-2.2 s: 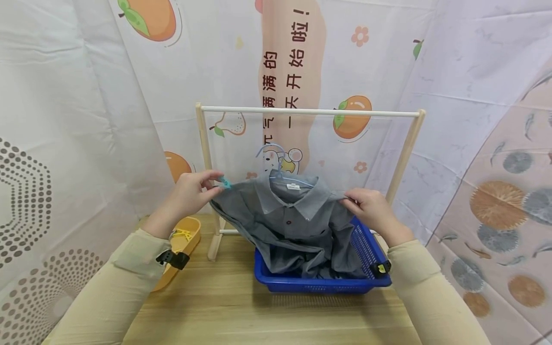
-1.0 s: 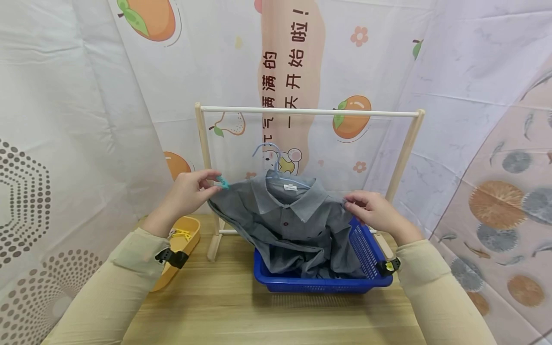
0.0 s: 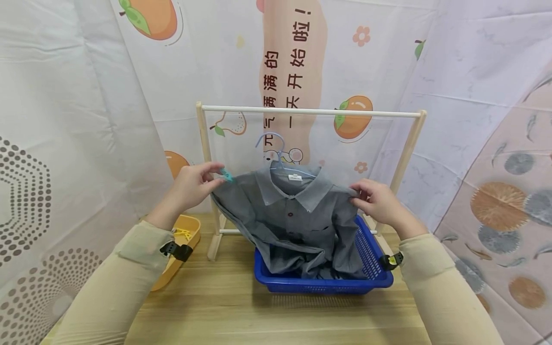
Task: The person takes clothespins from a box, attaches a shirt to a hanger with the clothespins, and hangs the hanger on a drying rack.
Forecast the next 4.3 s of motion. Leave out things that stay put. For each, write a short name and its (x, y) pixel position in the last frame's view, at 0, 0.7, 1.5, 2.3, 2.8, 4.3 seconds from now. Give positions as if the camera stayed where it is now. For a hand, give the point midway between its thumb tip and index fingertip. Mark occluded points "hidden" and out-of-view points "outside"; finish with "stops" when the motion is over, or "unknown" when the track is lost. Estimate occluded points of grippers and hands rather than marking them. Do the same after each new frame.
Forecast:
light blue plastic hanger: (279, 161) (279, 161) (281, 159) (288, 160) stops
teal clothespin: (226, 175) (226, 179) (230, 175) (236, 175) stops
left hand: (220, 174) (220, 178) (212, 177) (198, 170) (190, 173) (176, 193)
right hand: (349, 198) (350, 197) (352, 195) (358, 194) stops

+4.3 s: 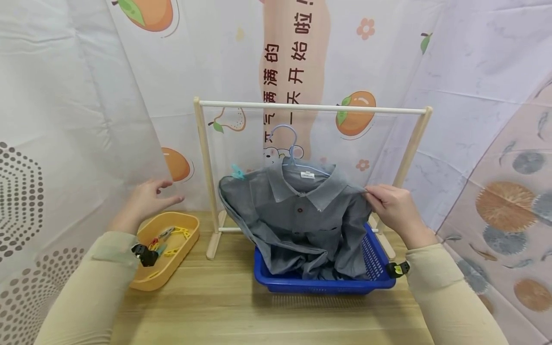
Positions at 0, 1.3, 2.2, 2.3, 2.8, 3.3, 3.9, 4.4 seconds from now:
left hand: (173, 191) (170, 215) (167, 237) (165, 239) (159, 242) (155, 246) (156, 242) (159, 246)

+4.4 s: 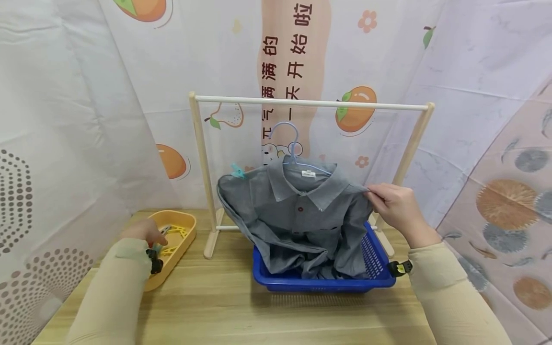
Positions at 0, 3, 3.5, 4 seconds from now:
teal clothespin: (158, 249) hidden hidden (159, 230)

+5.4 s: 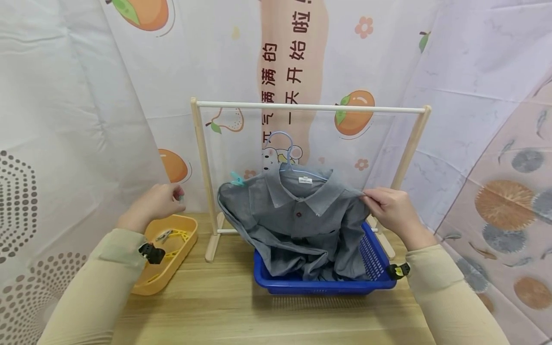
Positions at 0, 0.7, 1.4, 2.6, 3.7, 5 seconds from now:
teal clothespin: (181, 198) (190, 195) (200, 195) (222, 192) (248, 188) (275, 184)
left hand: (178, 203) (185, 196) (192, 196) (212, 194) (239, 190) (266, 185)

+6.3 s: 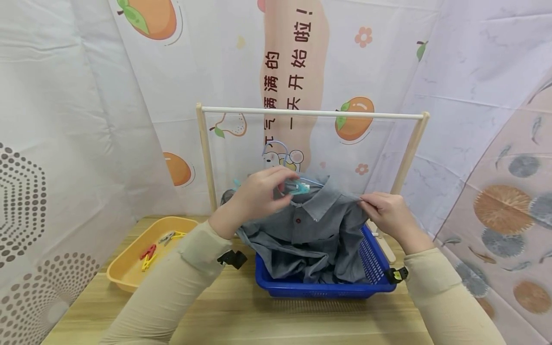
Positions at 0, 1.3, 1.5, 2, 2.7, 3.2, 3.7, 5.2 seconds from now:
light blue plastic hanger: (285, 164) (284, 164) (283, 164) (282, 167) (280, 169) (279, 171) stops
teal clothespin: (300, 189) (322, 188) (323, 188) (327, 191) (336, 196) (339, 196) stops
left hand: (294, 187) (319, 189) (320, 189) (325, 191) (334, 196) (339, 195) stops

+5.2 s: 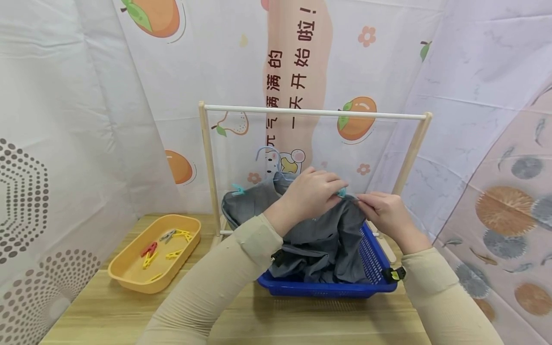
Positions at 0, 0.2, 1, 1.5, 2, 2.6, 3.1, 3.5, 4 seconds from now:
gray collared shirt: (308, 236) (307, 235) (304, 233) (305, 229) (307, 226) (311, 224) (314, 222) stops
light blue plastic hanger: (279, 171) (281, 171) (287, 161) (290, 156) (293, 157) (299, 160) (306, 156) (310, 154) (311, 155)
teal clothespin: (238, 190) (240, 190) (243, 185) (245, 183) hidden hidden (262, 172) (263, 168) (263, 166)
teal clothespin: (342, 193) (343, 193) (349, 189) (350, 186) (355, 185) (361, 183) (368, 181) stops
left hand: (345, 193) (344, 193) (330, 192) (320, 184) (304, 178) (285, 173) (271, 173) (261, 175) (252, 178)
right hand: (355, 203) (356, 202) (361, 201) (364, 200) (366, 198) (372, 197) (380, 197) stops

